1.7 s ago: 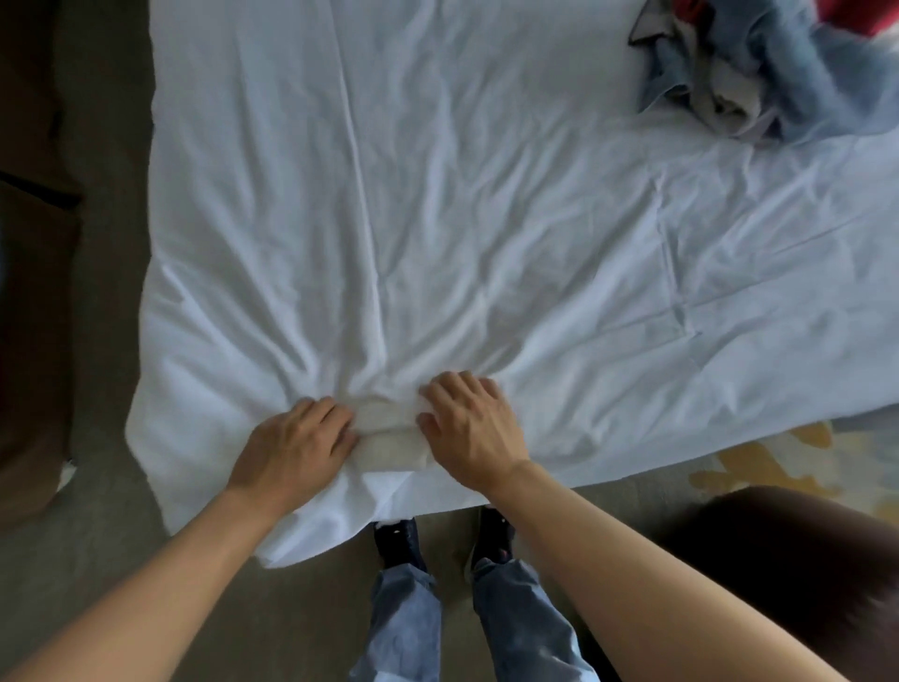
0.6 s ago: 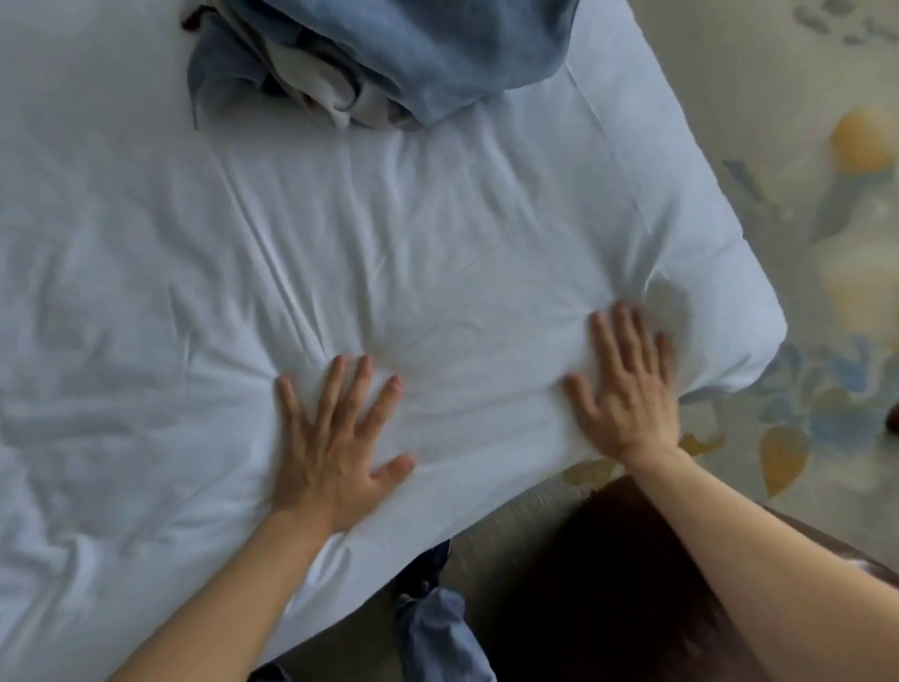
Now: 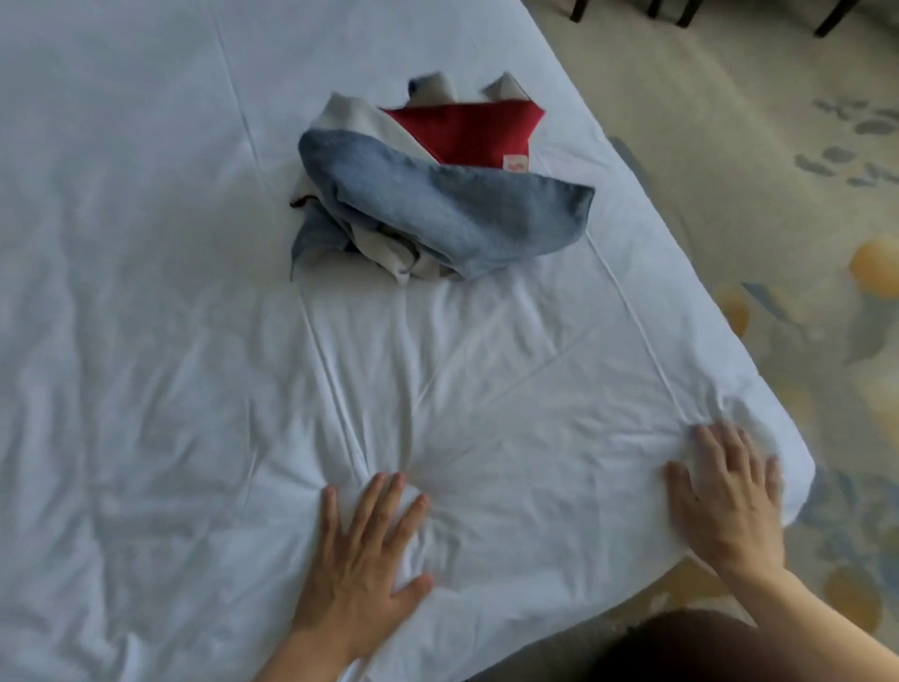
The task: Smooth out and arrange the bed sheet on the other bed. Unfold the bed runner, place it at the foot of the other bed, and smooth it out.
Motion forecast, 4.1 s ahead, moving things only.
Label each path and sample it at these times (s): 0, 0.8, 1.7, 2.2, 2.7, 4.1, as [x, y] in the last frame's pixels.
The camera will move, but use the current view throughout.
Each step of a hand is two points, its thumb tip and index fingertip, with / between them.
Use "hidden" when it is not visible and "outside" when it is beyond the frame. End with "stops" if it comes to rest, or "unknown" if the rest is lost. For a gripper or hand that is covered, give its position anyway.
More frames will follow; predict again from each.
blue-grey bed runner with red stripe: [435, 183] [439, 177] [401, 198] [285, 261] [226, 298] outside
left hand: [425, 584]/[417, 501] [321, 233]/[306, 225] [182, 314]/[165, 327] outside [62, 415]/[46, 417] outside
right hand: [671, 461]/[698, 426] [334, 211]/[323, 169] [231, 250]/[238, 195] [179, 412]/[164, 399] outside outside

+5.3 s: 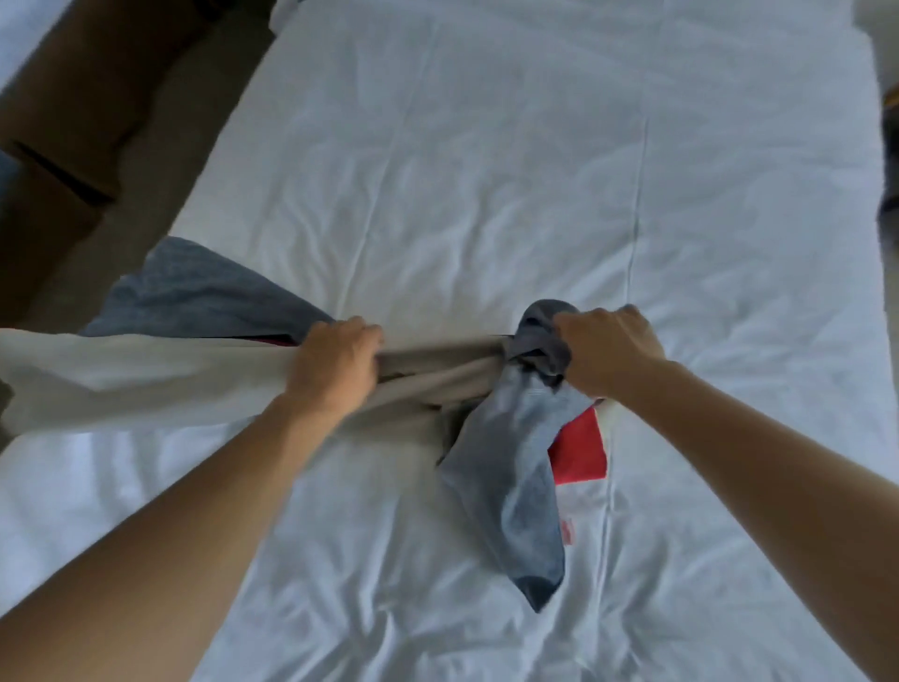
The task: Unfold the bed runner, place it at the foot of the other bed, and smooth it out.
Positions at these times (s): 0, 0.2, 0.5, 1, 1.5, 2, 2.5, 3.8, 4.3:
blue-grey bed runner with red stripe: [428, 373] [484, 386] [511, 401] [585, 439] [615, 459] [593, 444] [578, 433] [592, 459] [606, 415]
left hand: [355, 362]/[363, 353] [373, 359]/[379, 346] [570, 403]/[570, 360] [602, 491]/[601, 464] [630, 408]/[623, 387] [618, 360]/[605, 358] [609, 392]/[622, 373] [651, 421]/[646, 400] [764, 511]/[773, 509]
right hand: [575, 354]/[573, 339] [724, 433]/[726, 407] [628, 432]/[623, 386] [699, 448]/[721, 393] [775, 414]/[767, 390] [785, 422]/[775, 403] [715, 425]/[691, 406] [730, 468]/[737, 456] [860, 465]/[820, 431]

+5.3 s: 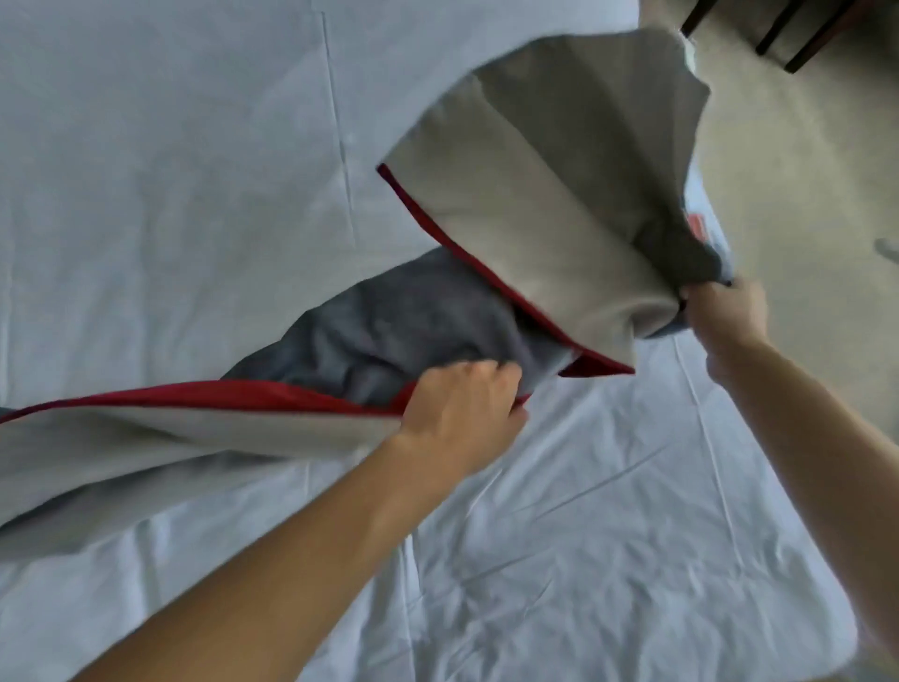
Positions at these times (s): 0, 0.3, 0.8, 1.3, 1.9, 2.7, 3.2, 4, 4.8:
blue-grey bed runner with red stripe: [400, 345] [392, 350] [412, 374] [430, 373] [460, 355] [625, 313] [694, 332] [650, 324] [591, 359]
left hand: [528, 394]/[508, 377] [485, 376]/[461, 335] [457, 492]/[471, 497] [539, 455]/[515, 442] [573, 369]/[558, 358] [736, 294]/[703, 263] [809, 245]/[788, 249] [730, 198]/[737, 195] [647, 289]/[632, 311]
right hand: [689, 293]/[693, 276] [559, 337]/[568, 271] [719, 269]/[713, 240] [664, 322]/[683, 275] [634, 370]/[636, 366] [830, 317]/[844, 303] [855, 385]/[839, 390] [787, 353]/[786, 357] [690, 407]/[680, 406]

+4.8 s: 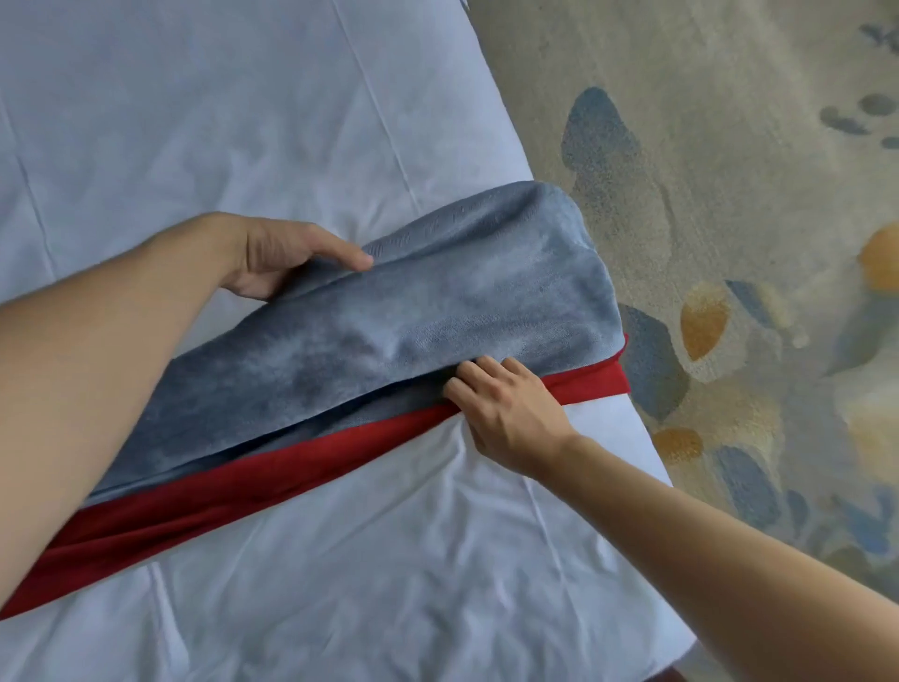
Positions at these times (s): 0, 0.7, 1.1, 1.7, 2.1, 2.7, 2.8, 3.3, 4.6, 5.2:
blue-grey bed runner with red stripe: [323, 380] [292, 407] [263, 434] [108, 488] [83, 516] [88, 533] [71, 544] outside outside outside
left hand: [373, 280]/[378, 305] [273, 282]/[252, 285] [236, 303]/[205, 298] [32, 474]/[66, 471] [53, 495]/[89, 489] outside outside outside outside outside
right hand: [477, 404]/[467, 404] [417, 479]/[407, 481] [328, 510]/[334, 488] [99, 597]/[103, 599] [108, 664]/outside outside outside outside outside outside

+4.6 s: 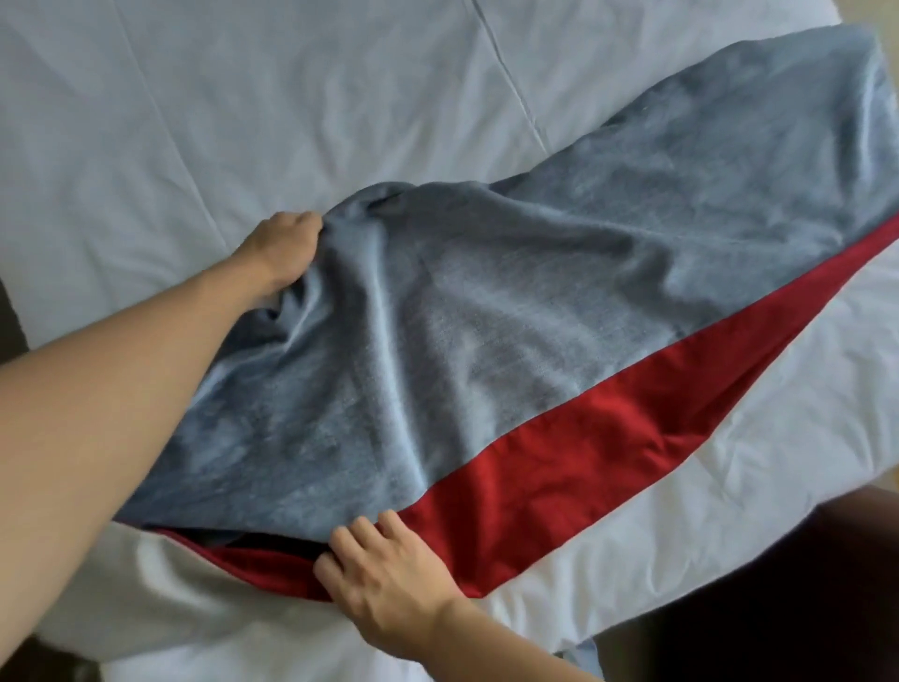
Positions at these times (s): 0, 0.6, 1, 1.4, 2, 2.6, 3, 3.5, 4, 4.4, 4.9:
blue-grey bed runner with red stripe: [492, 352] [440, 390] [405, 403] [405, 415] [375, 439] [287, 505] [292, 493] [297, 450] [302, 437] [391, 395] [471, 342]
left hand: [322, 224]/[323, 248] [169, 255]/[189, 258] [123, 384]/[123, 356] [96, 396]/[96, 376] [92, 480]/[62, 465] [119, 676]/outside [117, 661]/[140, 646] [90, 634]/[82, 643] [97, 519]/[73, 508] [154, 419]/[102, 403] [377, 175]/[379, 206]
right hand: [350, 561]/[353, 564] [282, 666]/[290, 676] [235, 647]/[232, 645] [221, 672]/[215, 673] outside [14, 452]/[25, 415] [59, 443]/[48, 429] [39, 387]/[19, 353] [84, 455]/[32, 413] [291, 274]/[299, 222] [545, 161]/[532, 166]

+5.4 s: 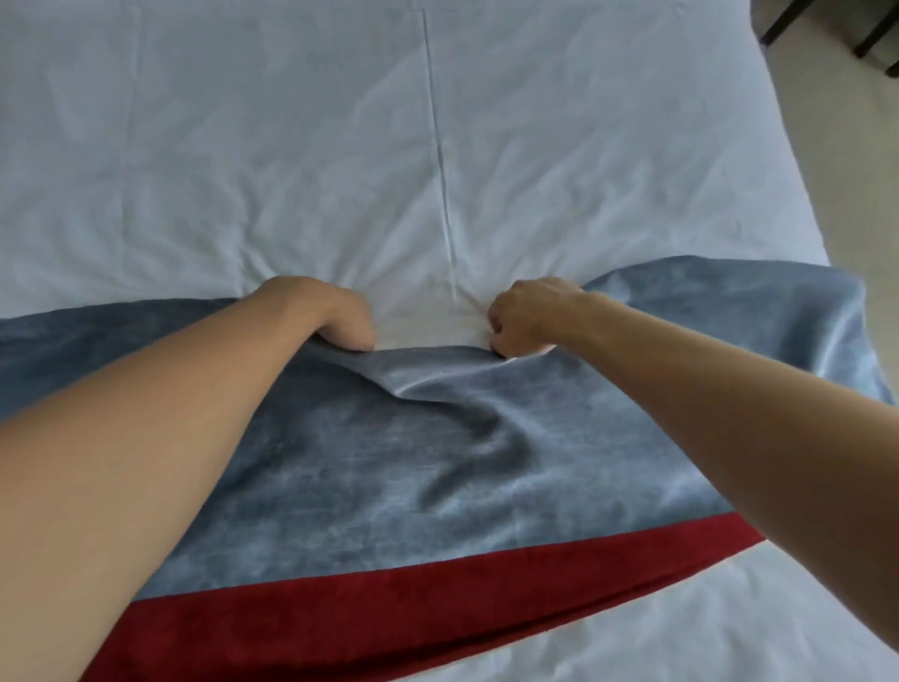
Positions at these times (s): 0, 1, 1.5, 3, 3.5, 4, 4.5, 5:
blue-grey bed runner with red stripe: [421, 478] [479, 419] [596, 407] [691, 365] [688, 364] [689, 367] [696, 377] [690, 408]
left hand: [357, 348]/[352, 350] [376, 276]/[380, 262] [665, 248]/[645, 265] [792, 212]/[797, 193] [839, 329]/[843, 281] [895, 526]/[874, 489] [865, 501]/[867, 495] outside
right hand: [492, 338]/[500, 334] [653, 211]/[655, 226] [826, 259]/[808, 272] [852, 228]/[834, 212] [862, 330]/[865, 314] outside/[889, 479] outside outside

